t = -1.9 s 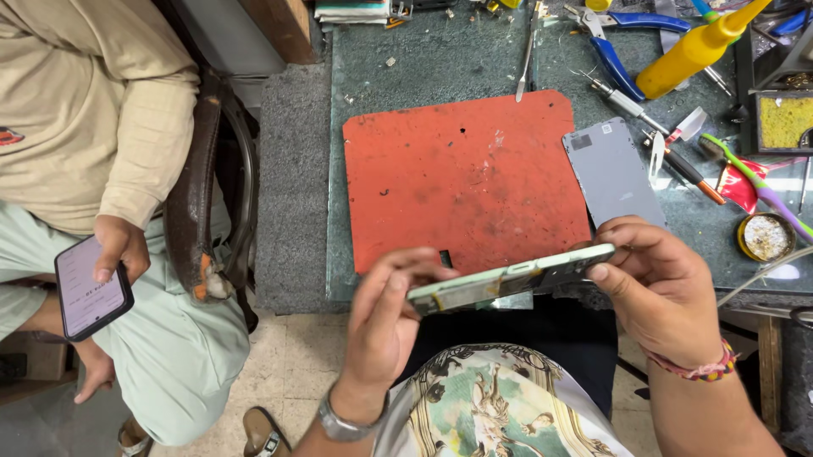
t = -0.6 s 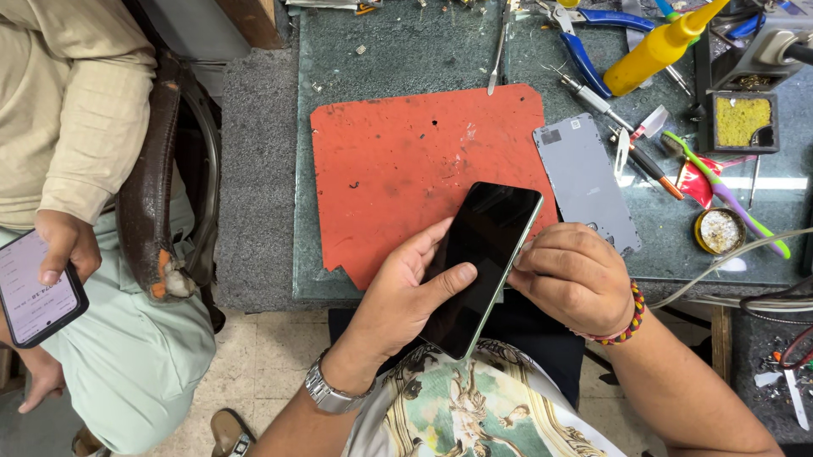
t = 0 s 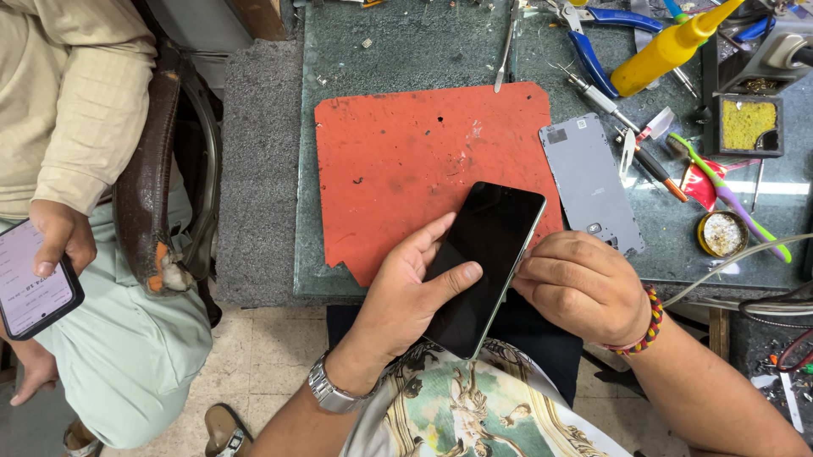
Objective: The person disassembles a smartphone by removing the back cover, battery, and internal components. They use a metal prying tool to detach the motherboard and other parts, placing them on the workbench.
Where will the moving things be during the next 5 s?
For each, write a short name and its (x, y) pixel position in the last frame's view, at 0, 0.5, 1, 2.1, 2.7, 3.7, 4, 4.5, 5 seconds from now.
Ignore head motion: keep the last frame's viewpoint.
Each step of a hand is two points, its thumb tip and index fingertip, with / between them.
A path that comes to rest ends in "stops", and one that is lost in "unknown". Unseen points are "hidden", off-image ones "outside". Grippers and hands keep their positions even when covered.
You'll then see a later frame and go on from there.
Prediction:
smartphone body: (484, 269) (482, 260) (514, 296) (495, 361) (503, 372) (509, 349) (476, 355) (479, 369) (477, 367)
left hand: (476, 269)/(462, 214) (468, 255)/(453, 208) (467, 280)/(464, 238) (451, 411)/(505, 337) (474, 432)/(503, 335) (492, 352)/(514, 345) (465, 306)/(515, 340) (489, 315)/(500, 341) (477, 310)/(502, 335)
right hand: (509, 279)/(535, 286) (470, 359)/(485, 360) (536, 331)/(536, 318) (543, 344)/(580, 313) (551, 347)/(597, 347) (533, 342)/(553, 333) (535, 324)/(526, 304) (546, 331)/(542, 313) (524, 375)/(513, 347)

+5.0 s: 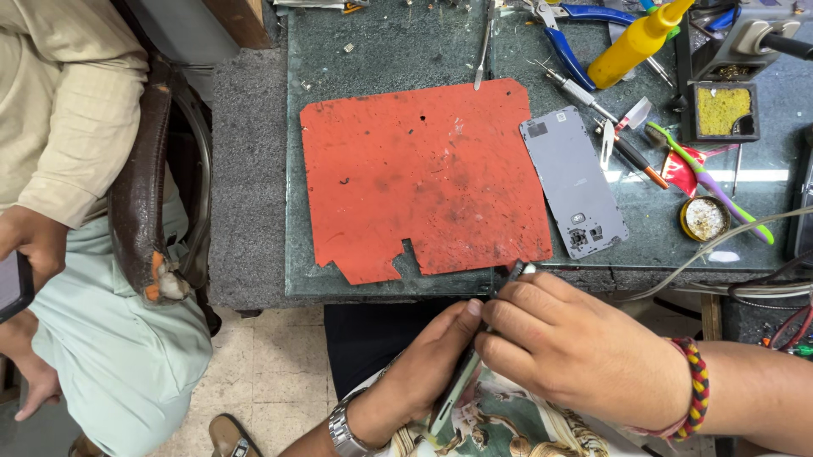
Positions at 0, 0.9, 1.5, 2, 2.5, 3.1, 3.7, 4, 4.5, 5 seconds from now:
smartphone body: (467, 362) (460, 335) (435, 324) (432, 349) (430, 364) (417, 277) (440, 229) (443, 229) (441, 233) (438, 225)
black phone midframe with pale green rim: (470, 362) (462, 338) (437, 329) (434, 353) (432, 368) (423, 278) (443, 229) (446, 229) (443, 233) (441, 225)
left hand: (468, 307)/(494, 331) (395, 285)/(486, 283) (339, 283)/(447, 264) (352, 315)/(459, 301) (350, 336)/(461, 324) (320, 273)/(375, 222) (411, 248)/(372, 186) (411, 253)/(391, 217) (412, 254)/(396, 227) (407, 243)/(385, 206)
right hand: (511, 366)/(499, 340) (486, 312)/(481, 266) (474, 349)/(487, 309) (465, 364)/(484, 327) (477, 395)/(496, 363) (497, 301)/(503, 255) (512, 223)/(516, 189) (514, 224)/(539, 204) (512, 228)/(528, 198) (507, 213)/(532, 186)

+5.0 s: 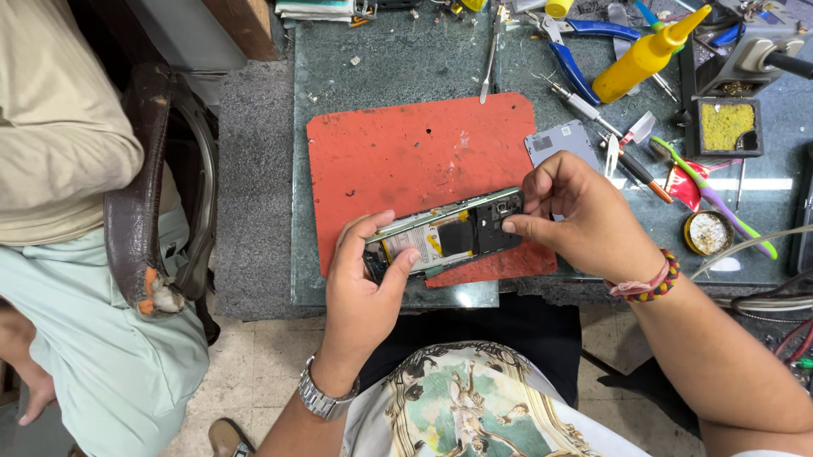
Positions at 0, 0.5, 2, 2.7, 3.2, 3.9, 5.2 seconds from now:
smartphone body: (443, 236) (441, 238) (450, 222) (441, 217) (433, 220) (438, 206) (420, 201)
black phone midframe with pale green rim: (446, 236) (444, 238) (452, 222) (444, 217) (436, 219) (441, 206) (423, 200)
left hand: (412, 253)/(391, 217) (408, 253)/(386, 219) (411, 237)/(391, 206) (410, 233)/(384, 188) (407, 261)/(345, 187) (404, 245)/(339, 175) (402, 232)/(336, 173)
right hand: (512, 224)/(537, 198) (519, 227)/(544, 208) (520, 213)/(550, 216) (490, 258)/(499, 172) (488, 257)/(480, 177) (499, 235)/(490, 180) (470, 229)/(456, 202)

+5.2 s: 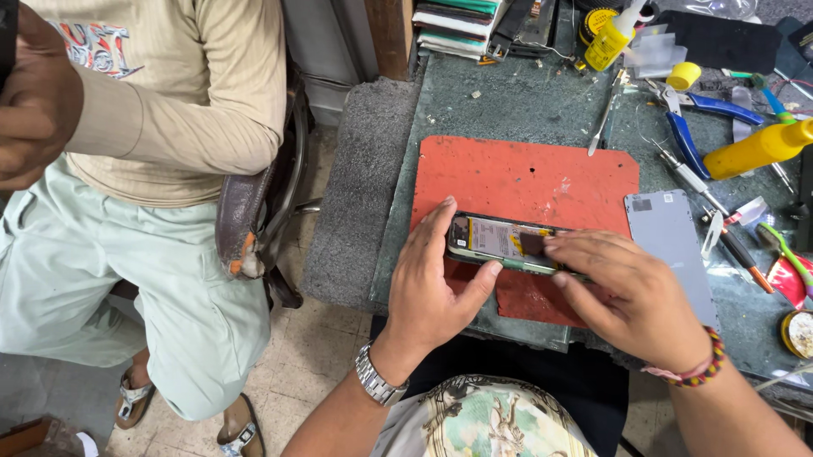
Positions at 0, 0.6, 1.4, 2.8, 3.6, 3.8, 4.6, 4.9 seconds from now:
smartphone body: (518, 244) (519, 238) (518, 254) (510, 262) (504, 257) stops
black phone midframe with pale green rim: (521, 244) (522, 238) (521, 255) (512, 262) (506, 258) stops
left hand: (493, 268)/(446, 201) (493, 259)/(439, 196) (488, 274)/(451, 199) (495, 302)/(470, 228) stops
right hand: (561, 282)/(553, 253) (583, 297)/(546, 243) (568, 305)/(551, 265) (571, 289)/(572, 233) (562, 284)/(555, 235) (561, 288)/(540, 272) (553, 286)/(536, 274) (547, 287)/(529, 276)

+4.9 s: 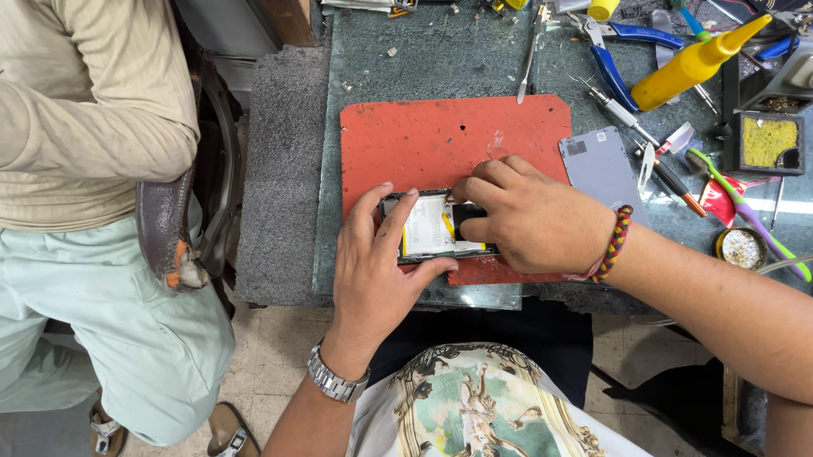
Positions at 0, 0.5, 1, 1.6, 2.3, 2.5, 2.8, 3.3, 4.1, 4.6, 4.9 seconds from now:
smartphone body: (447, 225) (451, 224) (454, 223) (452, 226) (468, 305) (462, 320) (472, 330) (476, 354) (472, 364) (461, 341) (470, 327)
black phone midframe with pale green rim: (451, 225) (454, 224) (459, 223) (458, 226) (473, 301) (469, 317) (478, 327) (483, 352) (479, 362) (468, 339) (476, 325)
left hand: (454, 267)/(411, 191) (453, 267)/(412, 191) (450, 269)/(411, 197) (414, 255)/(371, 199) (396, 250)/(485, 270) (425, 264)/(497, 287) (446, 283)/(506, 305) (463, 317)/(507, 316) (458, 326)/(502, 329) (423, 303)/(484, 311) (430, 284)/(497, 297)
right hand: (496, 244)/(477, 236) (494, 237)/(478, 226) (527, 246)/(508, 178) (521, 252)/(512, 175) (530, 279)/(491, 224) (532, 292)/(488, 244) (516, 296)/(516, 259) (518, 317)/(522, 279) (516, 331)/(541, 293) (505, 335)/(518, 259) (504, 310)/(517, 244)

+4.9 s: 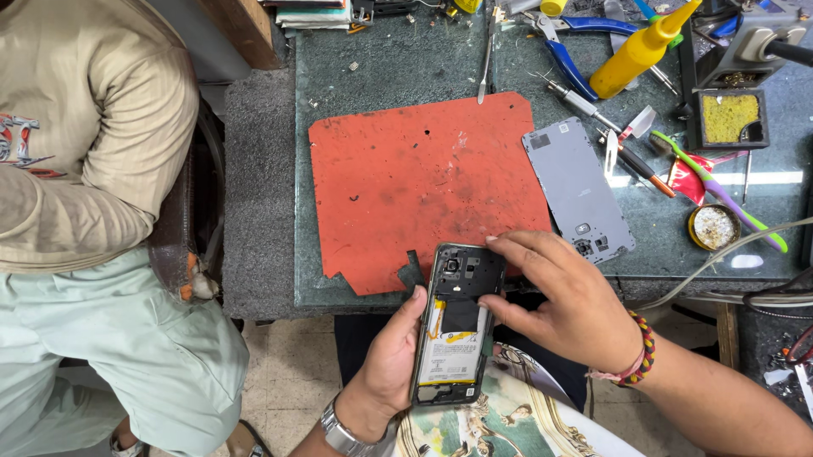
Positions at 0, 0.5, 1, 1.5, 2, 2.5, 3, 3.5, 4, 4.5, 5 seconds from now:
smartphone body: (457, 325) (455, 317) (446, 288) (436, 253) (444, 232) stops
black phone midframe with pale green rim: (459, 322) (470, 317) (585, 222) (631, 203) stops
left hand: (416, 286)/(483, 293) (401, 270)/(475, 270) (396, 236)/(474, 246) (441, 208)/(464, 233) (464, 227)/(462, 196) (446, 258)/(435, 185) (427, 254)/(426, 218) (430, 254)/(428, 220) (430, 252)/(427, 214) (435, 251)/(410, 192) (440, 267)/(417, 215)
right hand: (487, 305)/(492, 240) (501, 287)/(511, 229) (618, 207)/(643, 171) (671, 203)/(702, 181) (687, 212)/(707, 193) (518, 291)/(498, 234) (476, 279)/(474, 214) (472, 276)/(474, 211) (525, 253)/(504, 226) (587, 278)/(570, 259) (533, 295)/(508, 248)

